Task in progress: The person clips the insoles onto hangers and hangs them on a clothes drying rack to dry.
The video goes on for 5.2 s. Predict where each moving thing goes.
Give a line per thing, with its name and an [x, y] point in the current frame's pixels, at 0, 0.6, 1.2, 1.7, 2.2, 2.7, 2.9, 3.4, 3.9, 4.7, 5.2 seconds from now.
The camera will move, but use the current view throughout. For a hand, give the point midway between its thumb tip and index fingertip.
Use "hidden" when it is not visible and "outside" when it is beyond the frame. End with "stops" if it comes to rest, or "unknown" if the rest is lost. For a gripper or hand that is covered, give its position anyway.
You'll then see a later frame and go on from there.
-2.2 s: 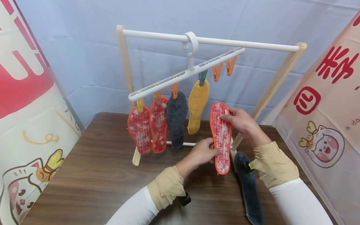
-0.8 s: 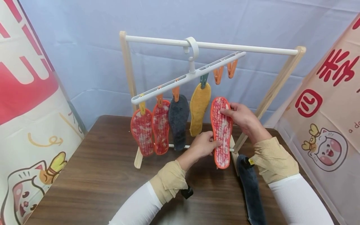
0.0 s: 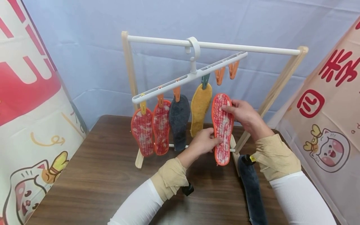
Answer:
red and white patterned insole: [223, 129] [222, 125] [223, 123] [223, 122] [222, 123] [222, 122] [222, 122] [222, 122] [223, 122] [223, 120] [225, 119]
left hand: [226, 137] [225, 134] [225, 131] [226, 131] [225, 131] [225, 131] [225, 131] [224, 131] [225, 131] [225, 130] [228, 128]
right hand: [225, 106] [224, 102] [225, 95] [228, 84] [225, 75] [222, 73] [221, 73] [222, 73] [223, 72] [223, 75] [225, 76]

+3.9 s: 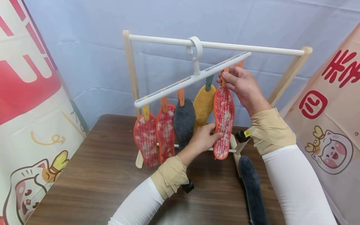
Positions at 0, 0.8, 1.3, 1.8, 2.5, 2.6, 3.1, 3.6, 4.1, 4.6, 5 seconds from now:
red and white patterned insole: [224, 122] [224, 121] [226, 119] [226, 119] [224, 117] [224, 116] [221, 113] stops
left hand: [226, 132] [226, 131] [229, 129] [228, 129] [225, 134] [224, 134] [221, 137] [218, 139] [215, 142] [212, 145] [212, 146]
right hand: [225, 72] [225, 74] [227, 76] [226, 76] [226, 79] [226, 79] [226, 80] [227, 83] [226, 85] [224, 89] [224, 95]

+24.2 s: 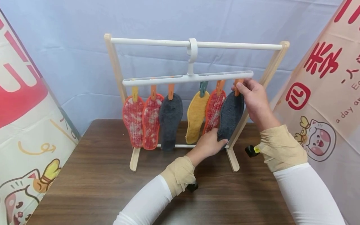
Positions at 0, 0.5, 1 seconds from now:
left hand: [226, 133] [221, 137] [208, 146]

